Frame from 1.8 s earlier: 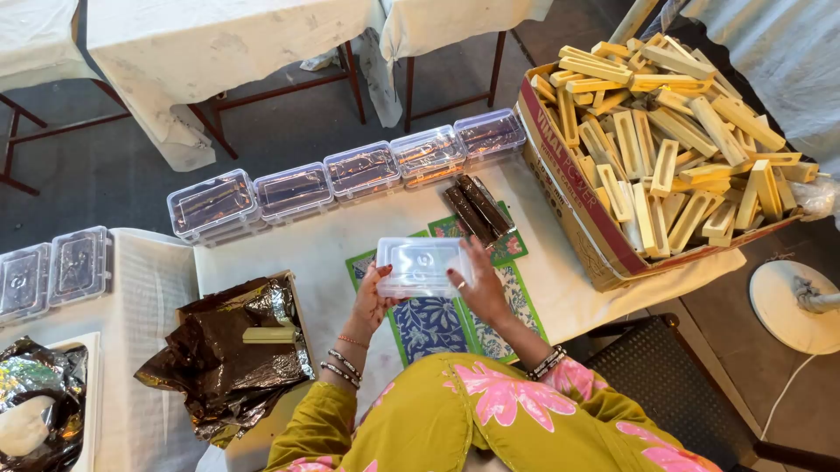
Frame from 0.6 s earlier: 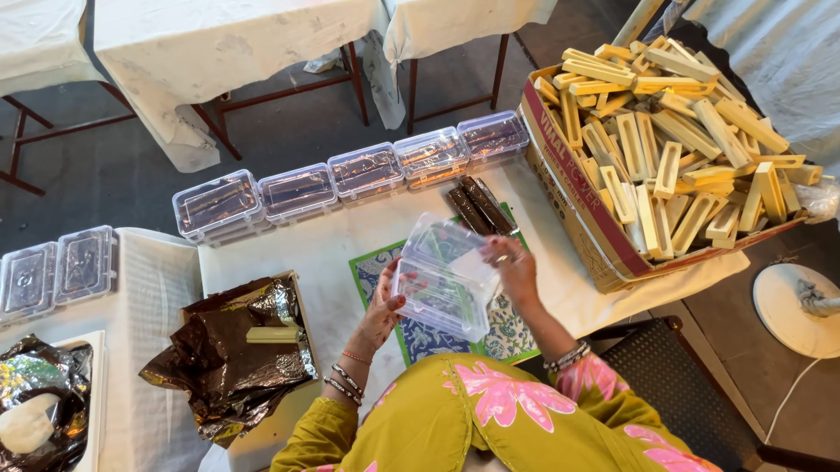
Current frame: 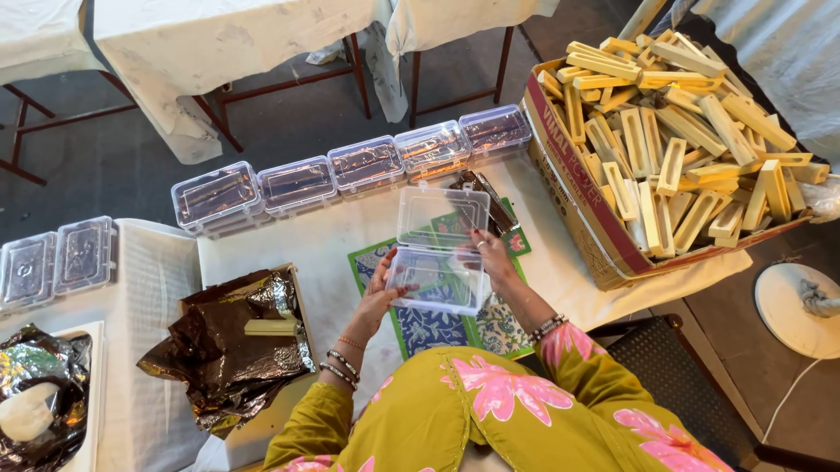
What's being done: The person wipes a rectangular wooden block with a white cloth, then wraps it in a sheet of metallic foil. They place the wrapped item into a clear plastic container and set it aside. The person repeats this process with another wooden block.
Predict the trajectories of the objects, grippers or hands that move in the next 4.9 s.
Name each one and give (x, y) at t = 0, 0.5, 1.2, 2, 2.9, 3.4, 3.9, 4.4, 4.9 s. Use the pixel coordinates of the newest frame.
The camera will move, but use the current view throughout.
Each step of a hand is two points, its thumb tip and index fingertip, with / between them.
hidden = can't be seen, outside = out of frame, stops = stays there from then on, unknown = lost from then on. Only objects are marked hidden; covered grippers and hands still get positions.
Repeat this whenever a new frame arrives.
clear plastic container with hinged lid: (438, 257) (387, 242) (413, 250) (420, 245) (418, 255) (420, 246) (428, 247) (428, 256) (419, 258)
white wiping cloth: (472, 269) (469, 271) (405, 287) (410, 271) (443, 245) (417, 289) (419, 291) (444, 251) (438, 246)
left hand: (402, 292)/(395, 249) (350, 256)/(345, 251) (387, 265)/(390, 259) (386, 255)/(406, 263) (388, 262)/(403, 261) (388, 259)/(398, 274) (393, 253)/(406, 255) (393, 250)/(407, 254) (379, 250)/(390, 250)
right hand: (477, 232)/(464, 238) (481, 288)/(473, 287) (406, 327)/(407, 308) (394, 311)/(393, 287) (432, 270)/(434, 252) (407, 278)/(402, 285) (419, 308)/(422, 304) (439, 264)/(442, 256) (452, 245)/(449, 241)

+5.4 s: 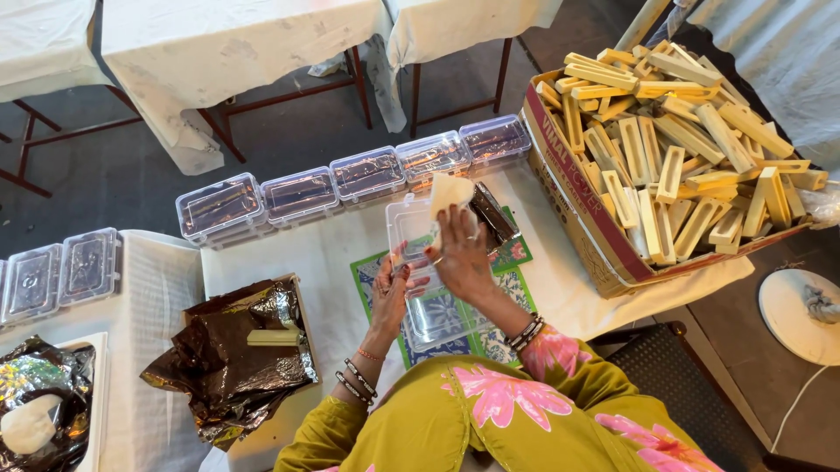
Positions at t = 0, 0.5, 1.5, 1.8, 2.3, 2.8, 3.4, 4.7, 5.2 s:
clear plastic container with hinged lid: (427, 275) (428, 282) (399, 283) stops
white wiping cloth: (450, 195) (441, 222) (518, 276) stops
brown foil-wrapped block: (483, 229) (483, 229) (483, 229) (468, 212) (465, 214) (470, 211) (439, 224) (408, 267) (412, 281)
left hand: (406, 264)/(405, 242) (400, 271)/(402, 255) (339, 292)/(328, 285) (318, 322)/(311, 315) (328, 322)/(327, 314) (330, 322)/(331, 315) (361, 292)/(358, 281) (388, 263)/(384, 256) (393, 294)/(387, 270)
right hand: (427, 247)/(444, 211) (451, 252)/(440, 240) (482, 246)/(485, 236) (475, 251)/(483, 229) (472, 244)/(480, 230) (472, 236)/(487, 225) (462, 239)/(451, 242) (461, 274)/(446, 244) (459, 264)/(450, 251)

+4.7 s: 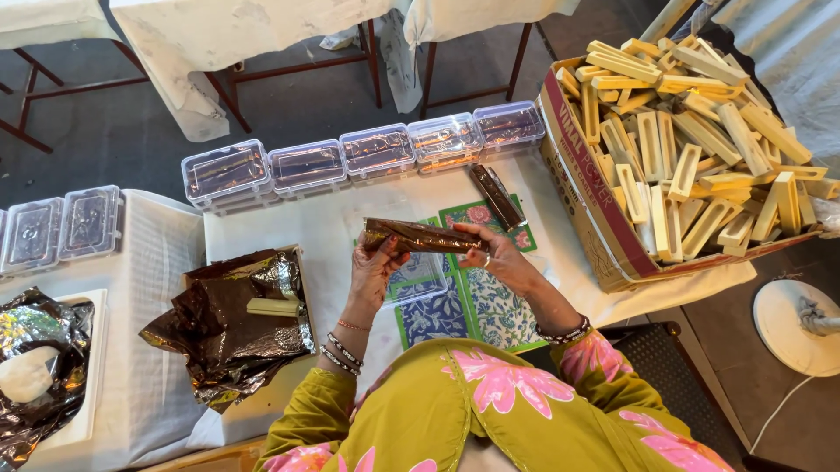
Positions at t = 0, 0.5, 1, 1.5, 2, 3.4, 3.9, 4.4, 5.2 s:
brown foil-wrapped block: (420, 237) (422, 255) (407, 279) (407, 285) (408, 286) stops
brown foil-wrapped block: (497, 197) (497, 197) (497, 197) (497, 197) (497, 197) (495, 190) (491, 199) (497, 195) (453, 214)
left hand: (393, 239)/(390, 232) (396, 271)/(392, 247) (377, 287)/(376, 282) (390, 302)/(382, 284) (391, 301)/(385, 284) (354, 323)/(352, 316) (355, 326)/(352, 318) (357, 327)/(355, 319) (382, 262)/(380, 245)
right hand: (467, 255)/(454, 225) (464, 246)/(456, 232) (434, 288)/(431, 268) (433, 290)/(435, 273) (432, 281)/(431, 271) (506, 222)/(506, 202) (497, 223)/(502, 209) (498, 217)/(504, 202) (487, 226)/(468, 225)

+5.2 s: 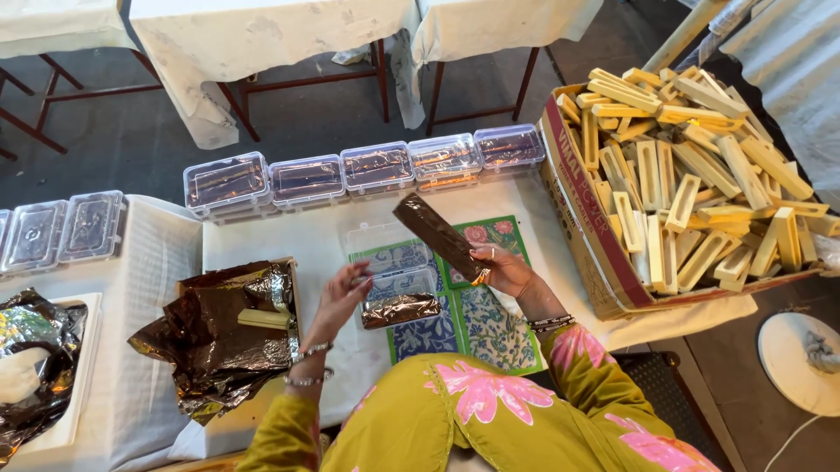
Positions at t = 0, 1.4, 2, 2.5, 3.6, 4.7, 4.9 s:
brown foil-wrapped block: (441, 239) (409, 257) (404, 284) (394, 290) (383, 294) (394, 297) (394, 297)
left hand: (370, 283)/(370, 265) (379, 266)/(372, 246) (384, 304)/(377, 282) (369, 306)/(362, 287) (363, 310)/(356, 291) (329, 246)/(359, 256) (339, 256)/(362, 265)
right hand: (475, 251)/(457, 249) (448, 273)/(440, 241) (440, 274)/(434, 267) (417, 292)/(416, 274) (413, 287)/(416, 286) (437, 281)/(441, 276) (451, 270)/(445, 274)

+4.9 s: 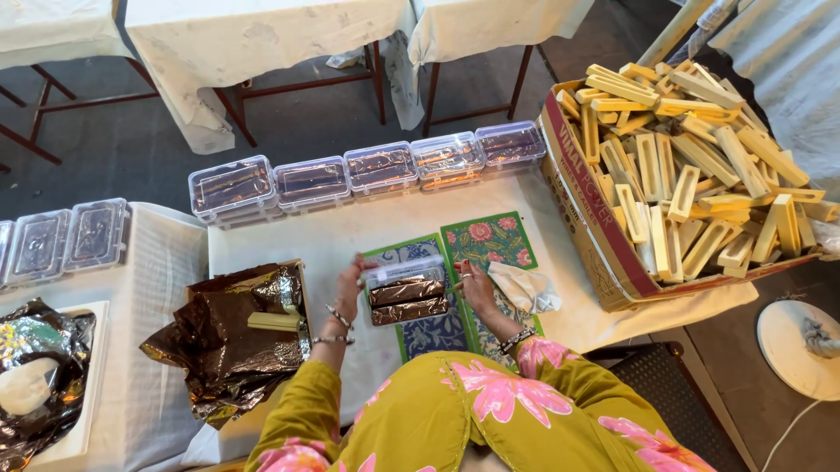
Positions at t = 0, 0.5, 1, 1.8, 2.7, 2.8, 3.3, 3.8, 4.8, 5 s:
clear plastic container with hinged lid: (406, 290) (407, 299) (412, 299) (430, 226) (437, 293) (442, 296) (469, 311) (452, 316) (423, 294) (400, 270)
brown foil-wrapped block: (409, 311) (409, 311) (414, 308) (430, 236) (437, 303) (440, 306) (460, 320) (448, 325) (428, 305) (408, 282)
brown foil-wrapped block: (407, 292) (406, 292) (410, 291) (425, 214) (431, 284) (435, 288) (455, 303) (441, 307) (426, 287) (403, 264)
left hand: (349, 252)/(371, 260) (387, 319)/(372, 303) (392, 310)/(369, 298) (396, 235)/(394, 223) (410, 300)/(404, 291) (415, 306)/(395, 286) (458, 340)/(418, 292) (445, 348)/(418, 320) (401, 307)/(398, 296) (384, 289)/(376, 279)
right hand: (462, 262)/(454, 267) (432, 308)/(443, 286) (441, 302)/(444, 281) (478, 227)/(474, 213) (465, 276)/(454, 279) (468, 281)/(456, 286) (485, 296)/(473, 308) (473, 297)/(463, 308) (474, 279)/(461, 288) (497, 285)/(511, 265)

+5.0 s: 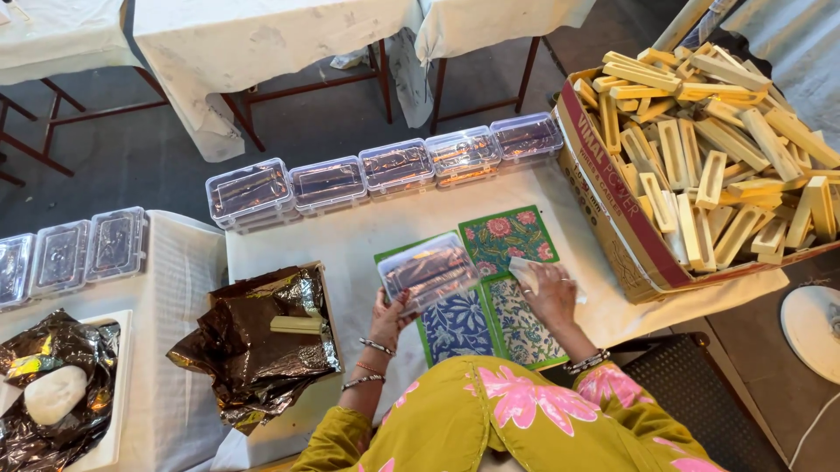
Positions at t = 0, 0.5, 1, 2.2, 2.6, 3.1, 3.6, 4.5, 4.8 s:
clear plastic container with hinged lid: (428, 273) (444, 284) (422, 296) (440, 286) (447, 287) (432, 257) (375, 205) (320, 186) (320, 186)
white wiping cloth: (538, 278) (546, 286) (538, 281) (430, 264) (472, 239) (475, 245) (485, 285) (477, 286) (475, 286)
brown foil-wrapped block: (433, 285) (445, 295) (428, 307) hidden (450, 297) (436, 269) (378, 217) (322, 194) (322, 194)
brown foil-wrapped block: (425, 266) (440, 278) (420, 290) hidden (444, 279) (429, 251) (373, 200) (319, 180) (319, 180)
left hand: (407, 292)/(398, 282) (427, 299)/(417, 290) (411, 312)/(398, 305) (428, 314)/(418, 282) (429, 306)/(421, 283) (404, 274)/(401, 272) (358, 223)/(351, 228) (265, 204)/(277, 219) (256, 206)/(265, 218)
right hand: (520, 285)/(533, 264) (454, 293)/(443, 269) (540, 305)/(543, 283) (431, 281)/(422, 254) (485, 245)/(468, 254) (479, 252)/(471, 253) (487, 278)/(485, 285) stops

